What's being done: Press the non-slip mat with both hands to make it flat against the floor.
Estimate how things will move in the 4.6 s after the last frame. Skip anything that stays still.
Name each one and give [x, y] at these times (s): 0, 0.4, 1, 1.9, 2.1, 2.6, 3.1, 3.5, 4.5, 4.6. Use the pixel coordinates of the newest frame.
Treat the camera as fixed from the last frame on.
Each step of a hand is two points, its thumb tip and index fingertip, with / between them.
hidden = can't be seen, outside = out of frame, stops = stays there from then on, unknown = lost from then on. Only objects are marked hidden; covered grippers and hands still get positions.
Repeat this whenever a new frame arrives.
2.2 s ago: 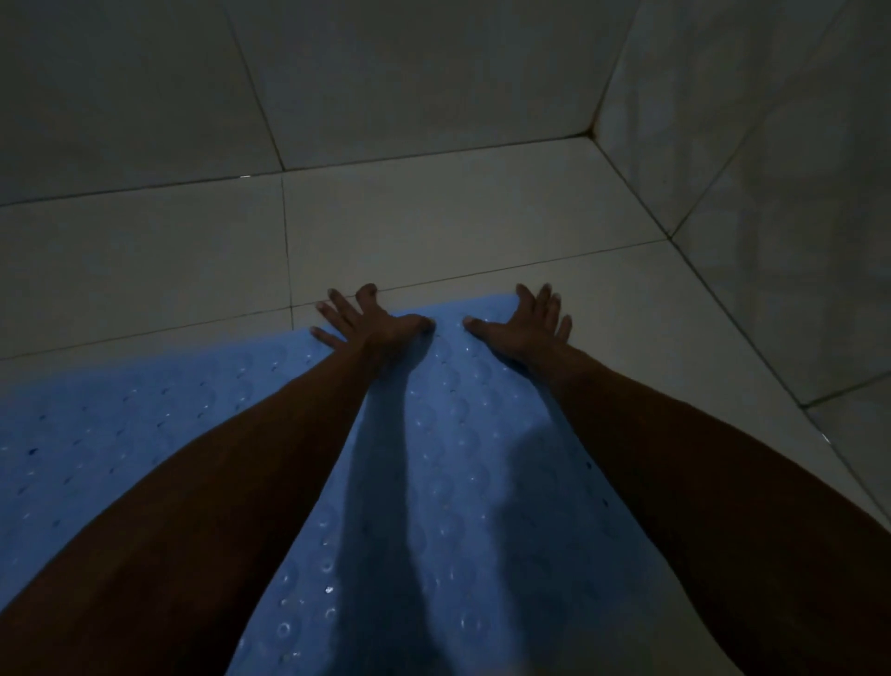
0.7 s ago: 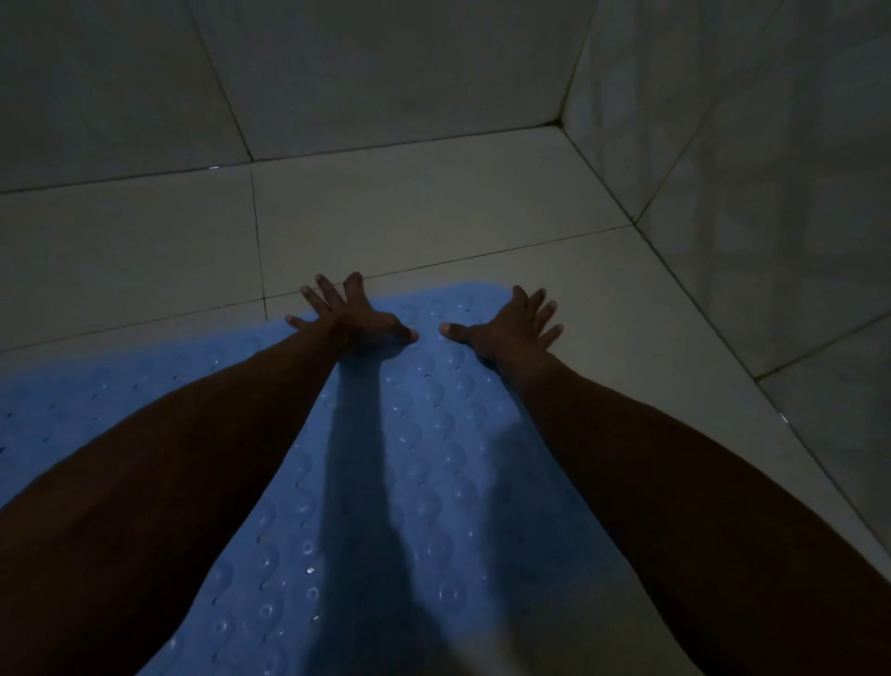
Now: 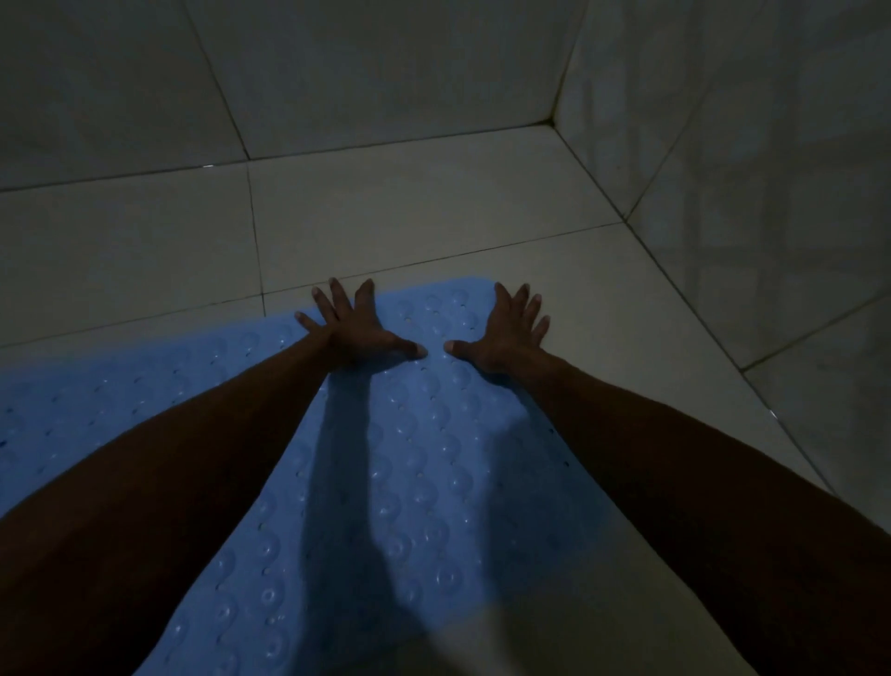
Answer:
left hand: [426, 350]/[365, 282] [427, 355]/[367, 283] [429, 383]/[372, 299] [435, 394]/[378, 315] [443, 411]/[382, 322] [441, 410]/[394, 329] [454, 440]/[400, 346] [456, 440]/[411, 354] [476, 483]/[432, 378] [476, 484]/[438, 384]
right hand: [444, 347]/[507, 283] [451, 349]/[504, 305] [455, 372]/[521, 314] [463, 401]/[502, 316] [465, 399]/[518, 333] [482, 434]/[523, 347] [478, 430]/[518, 347] [488, 452]/[516, 364] [498, 499]/[515, 400] [501, 499]/[516, 397]

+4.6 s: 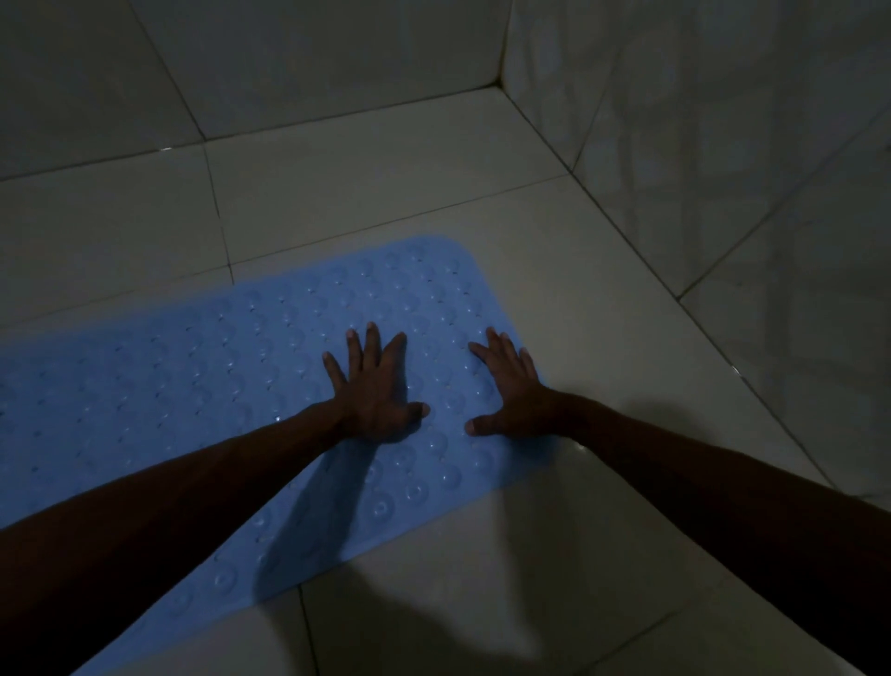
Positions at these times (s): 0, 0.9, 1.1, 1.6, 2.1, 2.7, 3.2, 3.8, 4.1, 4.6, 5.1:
left hand: [438, 413]/[400, 332] [442, 440]/[407, 343] [448, 441]/[416, 355] [459, 476]/[423, 363] [462, 473]/[433, 363] [501, 413]/[438, 327] [500, 420]/[438, 328] [488, 392]/[433, 318] [485, 391]/[430, 315] [475, 364]/[413, 299] [475, 362]/[416, 296]
right hand: [463, 426]/[473, 339] [475, 452]/[486, 351] [471, 458]/[486, 351] [478, 461]/[510, 370] [514, 455]/[524, 360] [504, 450]/[542, 348] [524, 408]/[547, 347] [523, 409]/[575, 322] [509, 384]/[575, 324] [511, 382]/[561, 302] [494, 358]/[561, 309]

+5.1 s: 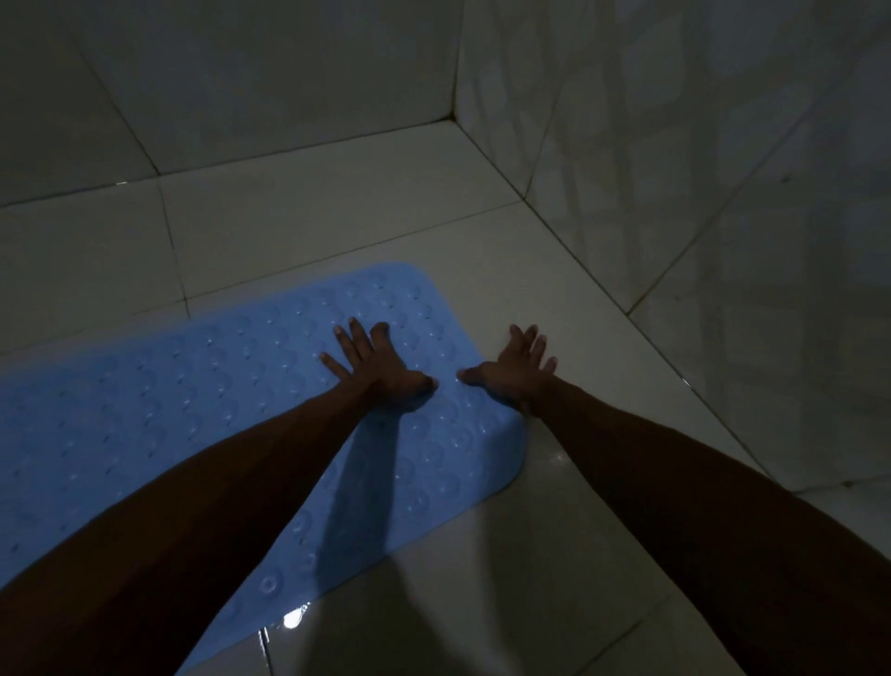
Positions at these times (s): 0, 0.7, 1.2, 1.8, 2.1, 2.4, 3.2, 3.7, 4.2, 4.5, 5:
left hand: [439, 384]/[378, 323] [423, 358]/[342, 299] [419, 339]/[347, 299] [405, 330]/[347, 288] [411, 334]/[348, 289] [405, 315]/[348, 289] [400, 302]/[330, 273] [376, 289]/[328, 270] [384, 279]/[326, 260] [381, 279]/[327, 262] [376, 277]/[321, 253]
right hand: [457, 379]/[520, 329] [447, 354]/[518, 312] [445, 356]/[503, 299] [430, 336]/[500, 302] [432, 336]/[503, 303] [435, 332]/[509, 291] [420, 308]/[486, 262] [411, 291]/[474, 265] stops

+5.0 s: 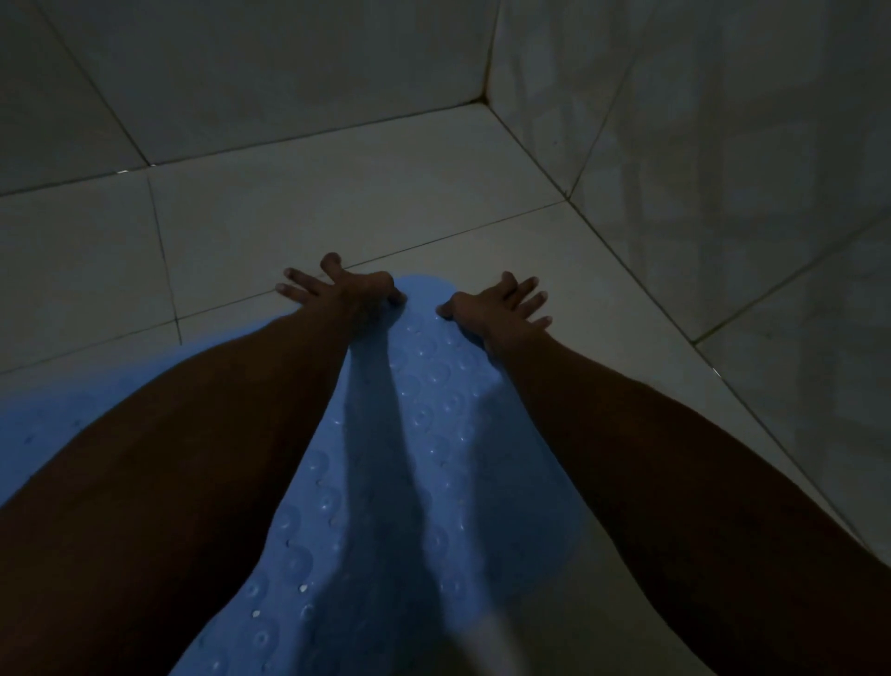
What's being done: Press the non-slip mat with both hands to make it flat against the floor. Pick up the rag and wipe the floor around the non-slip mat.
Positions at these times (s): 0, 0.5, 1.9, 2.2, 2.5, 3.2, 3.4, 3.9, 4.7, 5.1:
tan rag: hidden hidden hidden hidden hidden hidden hidden [153, 125] [316, 162] [463, 144]
left hand: [399, 293]/[335, 262] [384, 278]/[361, 279] unknown
right hand: [440, 317]/[512, 278] [467, 287]/[484, 276] unknown

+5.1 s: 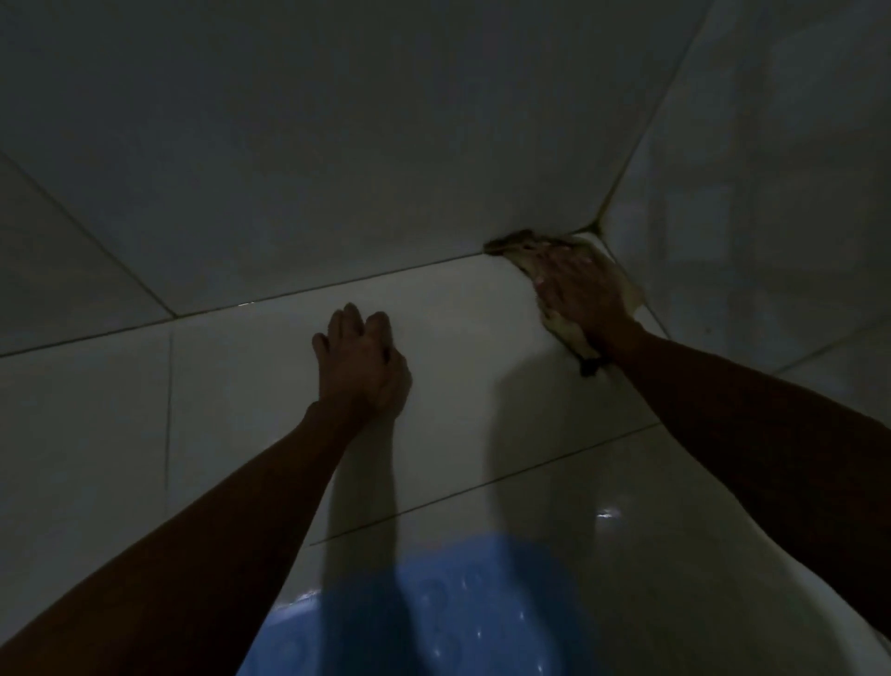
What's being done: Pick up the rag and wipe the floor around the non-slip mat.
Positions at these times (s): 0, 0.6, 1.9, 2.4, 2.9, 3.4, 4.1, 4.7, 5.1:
tan rag: [568, 290] [580, 346] [329, 474] [622, 399] [718, 478] [658, 500] [735, 579] outside outside
left hand: [394, 347]/[378, 316] [307, 413]/[303, 371] [213, 531]/[207, 493] [466, 500]/[450, 441] [543, 529]/[559, 493] [515, 525]/[521, 492] outside/[554, 598] outside outside
right hand: [547, 277]/[548, 256] [542, 332]/[551, 315] [334, 525]/[310, 484] [616, 451]/[608, 397] [698, 490]/[696, 456] [607, 499]/[606, 445] [721, 600]/[711, 540] outside outside

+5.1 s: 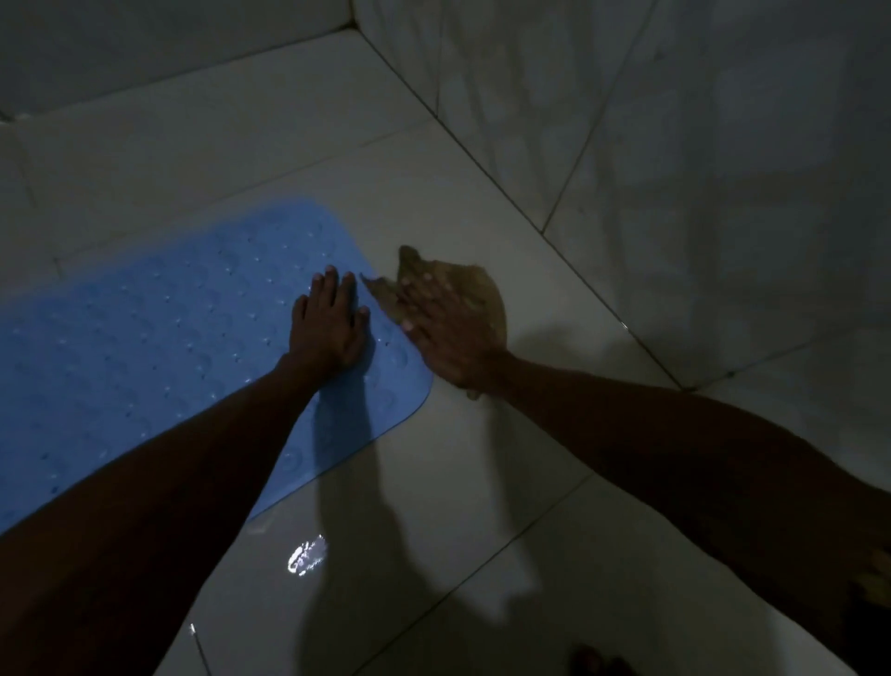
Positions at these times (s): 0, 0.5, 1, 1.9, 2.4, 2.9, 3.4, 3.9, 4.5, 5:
tan rag: [448, 298] [486, 334] [611, 339] [465, 490] [314, 562] [253, 634] [94, 329] outside [59, 179] [32, 180]
left hand: [363, 306]/[345, 273] [399, 347]/[380, 313] [414, 364]/[392, 321] [262, 431]/[272, 381] [142, 478]/[155, 423] [85, 492]/[102, 434] [23, 440]/[40, 420] outside outside outside
right hand: [409, 319]/[403, 286] [475, 371]/[462, 339] [602, 362]/[598, 327] [404, 513]/[403, 459] [238, 615]/[228, 555] [159, 641]/[149, 628] [38, 262]/[54, 295] outside outside/[30, 138] outside

